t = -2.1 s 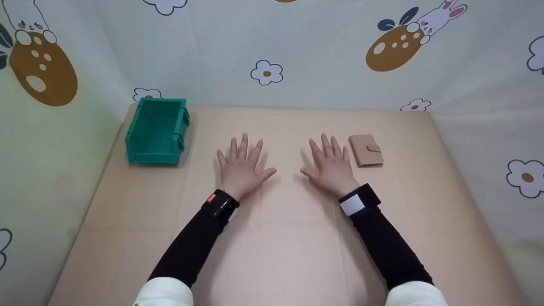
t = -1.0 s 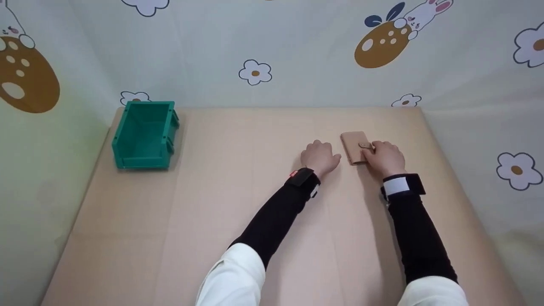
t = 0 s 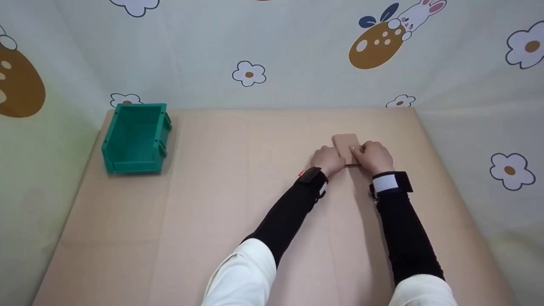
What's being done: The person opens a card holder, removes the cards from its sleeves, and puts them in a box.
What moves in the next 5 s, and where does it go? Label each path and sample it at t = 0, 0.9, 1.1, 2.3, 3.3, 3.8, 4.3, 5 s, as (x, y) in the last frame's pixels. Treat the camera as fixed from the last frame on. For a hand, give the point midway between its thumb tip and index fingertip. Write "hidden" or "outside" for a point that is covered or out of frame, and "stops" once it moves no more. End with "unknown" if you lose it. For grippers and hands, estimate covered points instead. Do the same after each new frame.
tan card holder: (348, 150) (322, 142) (306, 145) (269, 165) stops
left hand: (335, 163) (308, 148) (292, 150) (255, 172) stops
right hand: (355, 153) (329, 146) (314, 148) (278, 168) (280, 168) (283, 163) (274, 165) (277, 164)

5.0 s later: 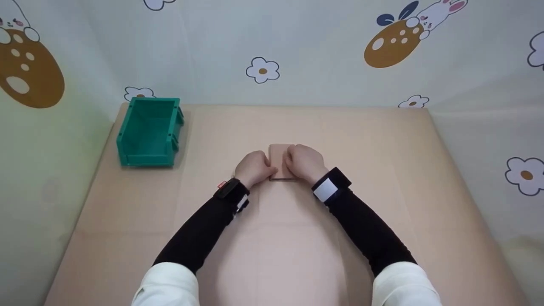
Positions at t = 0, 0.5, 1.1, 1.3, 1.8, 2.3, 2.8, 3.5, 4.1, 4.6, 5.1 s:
left hand: (267, 172) (268, 172) (268, 172) (268, 172) (267, 172) (267, 172) (268, 172) (268, 171) (287, 176) stops
right hand: (287, 161) (287, 160) (299, 159) (306, 160) (311, 161) (310, 165) stops

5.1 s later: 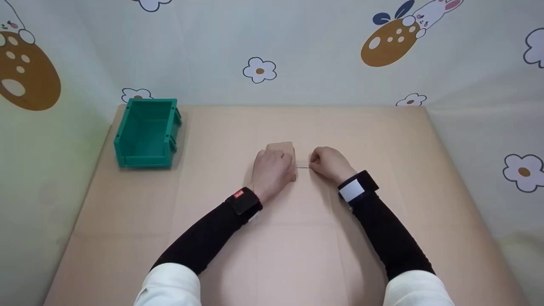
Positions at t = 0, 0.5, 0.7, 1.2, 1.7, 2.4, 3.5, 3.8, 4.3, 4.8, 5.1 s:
tan card holder: (283, 158) (282, 158) (283, 159) (281, 163) (275, 163) (271, 164) stops
left hand: (287, 172) (288, 160) (285, 163) (268, 165) (251, 165) (239, 173) (239, 177) stops
right hand: (308, 165) (309, 165) (309, 165) (308, 165) (309, 165) (310, 166) (312, 166) (312, 165) (296, 161) (288, 163) (288, 163)

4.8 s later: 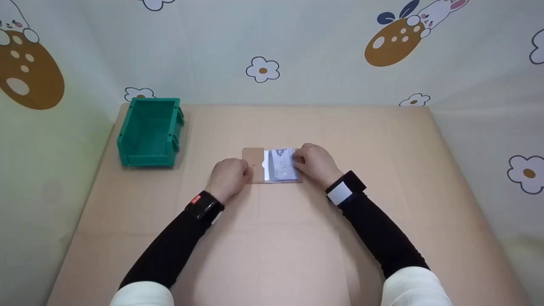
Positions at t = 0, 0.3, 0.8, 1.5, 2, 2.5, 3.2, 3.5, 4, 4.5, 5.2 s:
white printed card: (284, 165) (284, 165) (284, 165) (284, 165) (284, 165) (284, 165) (284, 165) (284, 165) (282, 165) (276, 163) (266, 162)
left hand: (242, 178) (242, 178) (241, 178) (252, 173) (262, 172) (266, 171) (266, 170) (267, 169) (265, 169) (256, 169) (248, 167)

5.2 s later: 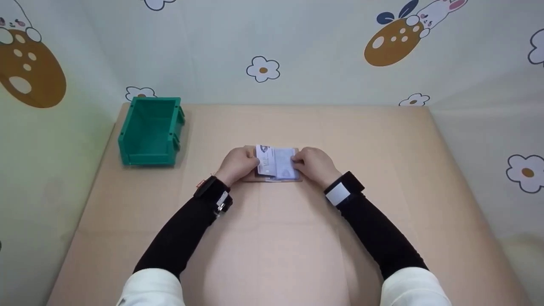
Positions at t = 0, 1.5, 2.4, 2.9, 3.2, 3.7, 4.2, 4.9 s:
white printed card: (266, 161) (275, 150) (214, 126) (167, 118) (162, 123) (154, 131) (155, 142) (155, 142)
left hand: (248, 166) (257, 159) (198, 136) (151, 130) unknown

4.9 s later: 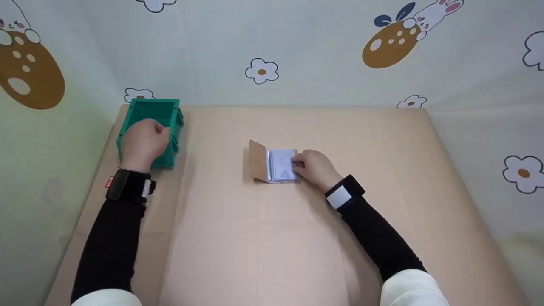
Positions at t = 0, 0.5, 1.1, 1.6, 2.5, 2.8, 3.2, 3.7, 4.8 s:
left hand: (160, 137) (215, 144) (242, 159) (241, 168) (236, 176) (236, 176) (237, 177) (236, 177) (262, 177)
right hand: (290, 167) (290, 167) (290, 167) (290, 168) (289, 168) (288, 169) (282, 170) (274, 169) (274, 171)

